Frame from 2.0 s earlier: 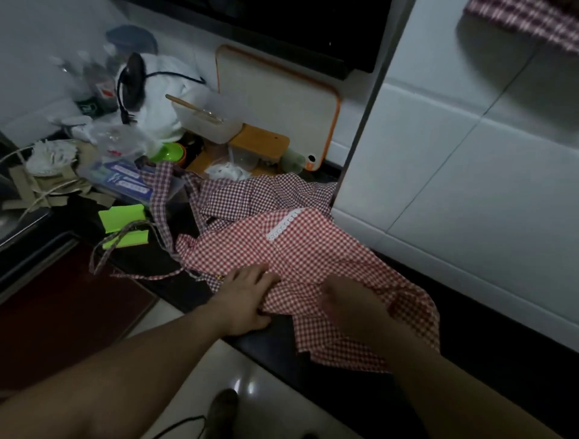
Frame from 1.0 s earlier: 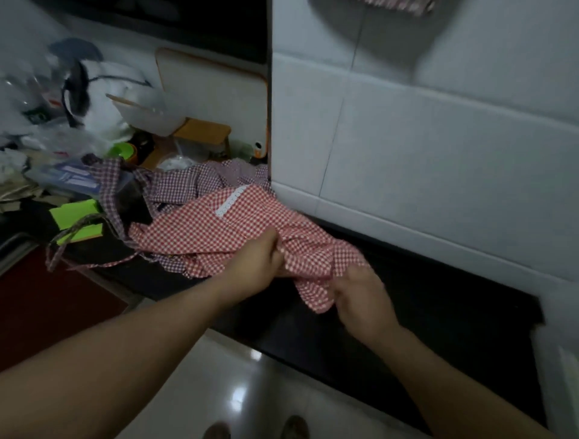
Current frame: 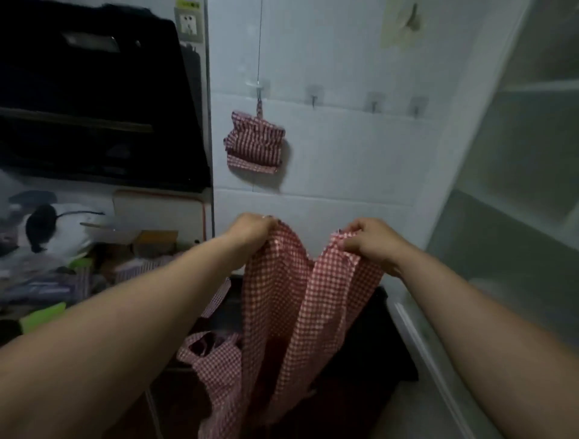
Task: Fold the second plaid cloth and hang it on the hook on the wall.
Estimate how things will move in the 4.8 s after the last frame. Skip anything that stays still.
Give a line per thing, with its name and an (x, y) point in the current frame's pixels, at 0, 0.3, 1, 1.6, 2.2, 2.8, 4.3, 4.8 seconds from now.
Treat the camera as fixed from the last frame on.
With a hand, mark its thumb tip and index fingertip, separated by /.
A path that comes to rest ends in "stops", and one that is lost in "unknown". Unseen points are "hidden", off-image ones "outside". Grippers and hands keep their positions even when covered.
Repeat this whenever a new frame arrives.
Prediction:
red and white plaid apron with lace trim: (289, 312) (298, 377) (331, 398) (304, 407) (304, 389) (298, 368) (286, 337) (292, 338)
left hand: (275, 222)/(279, 235) (280, 273)/(285, 287) (323, 298)/(325, 300) (319, 303)/(322, 304) (314, 308)/(316, 308) (291, 279)/(298, 290) (212, 252)/(213, 263) (228, 246)/(230, 261)
right hand: (336, 251)/(339, 244) (340, 293)/(347, 288) (321, 300)/(329, 301) (325, 307)/(326, 294) (325, 298)/(321, 282) (332, 284)/(327, 273) (356, 266)/(360, 270) (367, 263)/(369, 268)

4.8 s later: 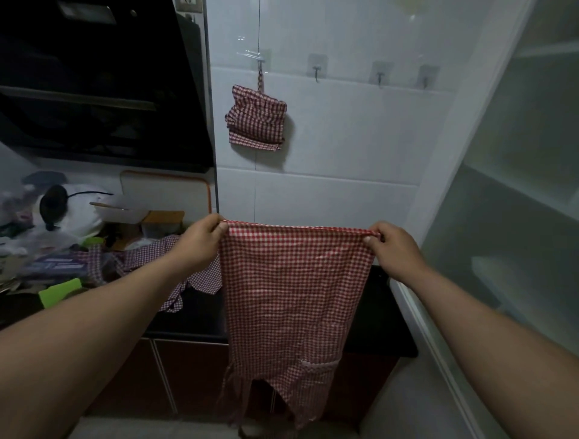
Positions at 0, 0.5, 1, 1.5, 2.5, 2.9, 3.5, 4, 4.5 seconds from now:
red and white plaid apron with lace trim: (289, 308) (288, 303) (292, 302) (292, 308) (281, 318) (268, 305) (275, 300) (273, 307) (278, 295)
left hand: (227, 220)/(229, 234) (240, 215)/(238, 222) (244, 222)/(242, 226) (280, 221)/(276, 228) (292, 239)/(290, 238) (264, 226)/(272, 229) (253, 228)/(259, 231) (274, 259)/(277, 248) (251, 330)/(249, 331)
right hand: (366, 238)/(367, 242) (367, 224)/(369, 239) (364, 227)/(365, 240) (325, 221)/(332, 242) (299, 234)/(285, 235) (303, 267)/(305, 247) (304, 244)/(307, 233) (276, 220)/(278, 222) (298, 192)/(299, 197)

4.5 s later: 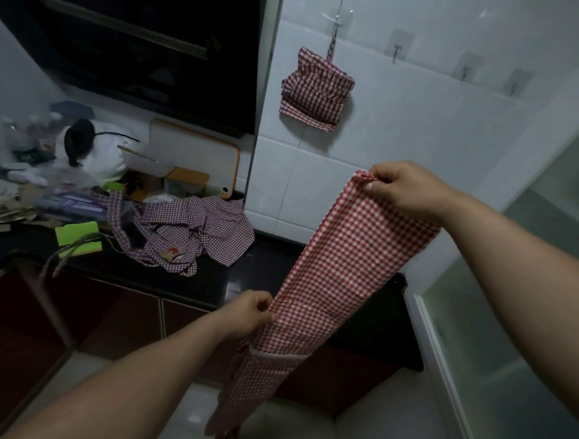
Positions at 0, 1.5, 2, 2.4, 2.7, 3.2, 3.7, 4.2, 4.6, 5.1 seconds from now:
red and white plaid apron with lace trim: (317, 290) (313, 294) (321, 295) (317, 281) (322, 284) (304, 276) (300, 275) (295, 273) (289, 271) (290, 269)
left hand: (276, 317)/(273, 318) (298, 268)/(291, 268) (317, 296)/(317, 283) (280, 279)/(273, 262) (238, 303)/(229, 290) (202, 278)/(197, 252) (189, 278)/(182, 279) (178, 280)/(186, 273) (184, 249)/(182, 245) (172, 231)/(170, 233)
right hand: (365, 186)/(365, 191) (395, 301)/(396, 308) (334, 292)/(337, 282) (334, 286)/(339, 278) (272, 296)/(278, 277) (269, 296)/(277, 277) (259, 286)/(261, 273) (222, 306)/(223, 291) (236, 278)/(240, 268) (242, 275)/(247, 282)

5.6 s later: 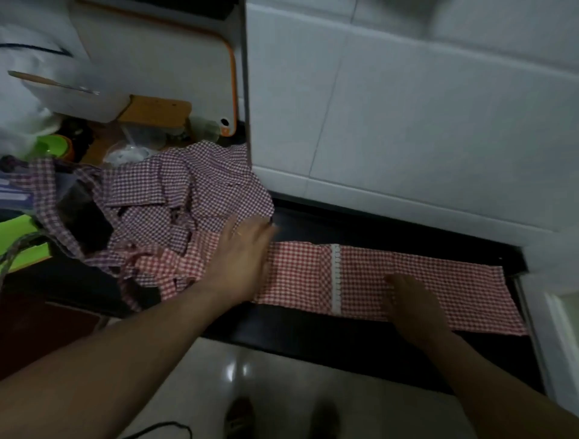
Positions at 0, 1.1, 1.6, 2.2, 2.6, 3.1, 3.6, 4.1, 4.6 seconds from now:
red and white plaid apron with lace trim: (330, 279) (385, 310) (353, 275) (352, 276) (351, 279) (335, 281) (343, 283) (346, 277) (320, 276)
left hand: (263, 265)/(273, 231) (291, 277)/(294, 274) (359, 293)/(354, 271) (280, 327)/(266, 285) (201, 317)/(205, 296) (236, 317)/(239, 276) (239, 301)/(233, 287) (169, 244)/(181, 226) (176, 250)/(135, 205)
right hand: (386, 296)/(386, 285) (522, 321)/(527, 337) (436, 295)/(436, 278) (359, 288)/(355, 277) (289, 304)/(293, 272) (265, 369)/(265, 336) (269, 326)/(265, 307) (279, 274)/(291, 275) (230, 264)/(236, 235)

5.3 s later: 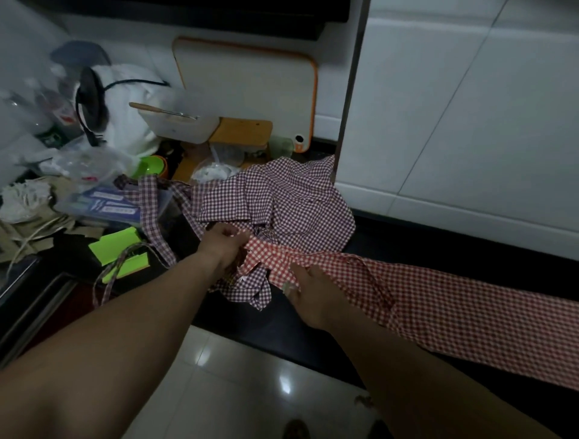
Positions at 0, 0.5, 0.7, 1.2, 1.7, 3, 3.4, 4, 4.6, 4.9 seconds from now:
red and white plaid apron with lace trim: (416, 303) (492, 320) (475, 320) (471, 319) (527, 331) (551, 339) (562, 339) (576, 352) outside (549, 342)
left hand: (252, 229)/(241, 235) (342, 229)/(342, 227) (342, 284)/(339, 258) (305, 273)/(274, 275) (381, 255)/(379, 258) (414, 308)/(397, 277) (472, 295)/(447, 290) (479, 296)/(479, 284) (483, 306)/(460, 278) (468, 297)/(455, 294)
right hand: (289, 286)/(297, 262) (347, 266)/(346, 260) (378, 281)/(379, 269) (360, 307)/(360, 277) (423, 296)/(422, 286) (468, 315)/(472, 299) (457, 316)/(448, 315) (500, 314)/(491, 313) (505, 324)/(502, 301) (484, 320)/(478, 326)

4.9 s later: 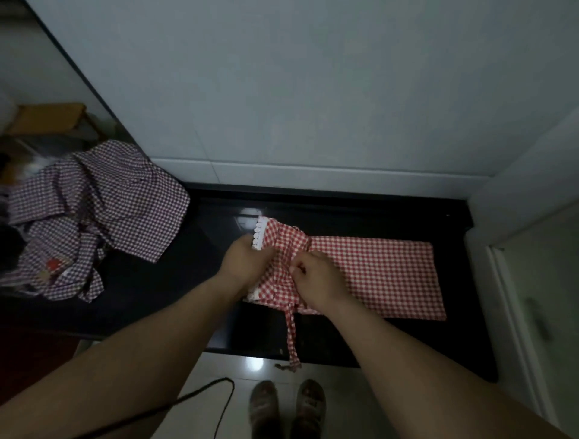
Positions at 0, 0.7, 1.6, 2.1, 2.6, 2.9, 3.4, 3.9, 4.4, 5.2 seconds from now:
red and white plaid apron with lace trim: (344, 272) (326, 273) (329, 274) (328, 277) (337, 278) (332, 282) (337, 278) (337, 271) (317, 267) (346, 268)
left hand: (274, 247)/(270, 246) (282, 253)/(284, 267) (301, 273)/(296, 240) (311, 281)/(318, 251) (297, 261)/(273, 238) (283, 244)/(288, 252) (305, 264)/(296, 262) (323, 251)/(318, 253) (300, 247)/(304, 255) (338, 256)/(341, 258)
right hand: (294, 264)/(293, 271) (293, 256)/(295, 260) (320, 265)/(318, 263) (321, 269)/(325, 265) (322, 284)/(321, 281) (333, 277)/(344, 273) (337, 281)/(355, 272) (335, 271)/(330, 273) (337, 254)/(324, 262) (353, 258)/(345, 263)

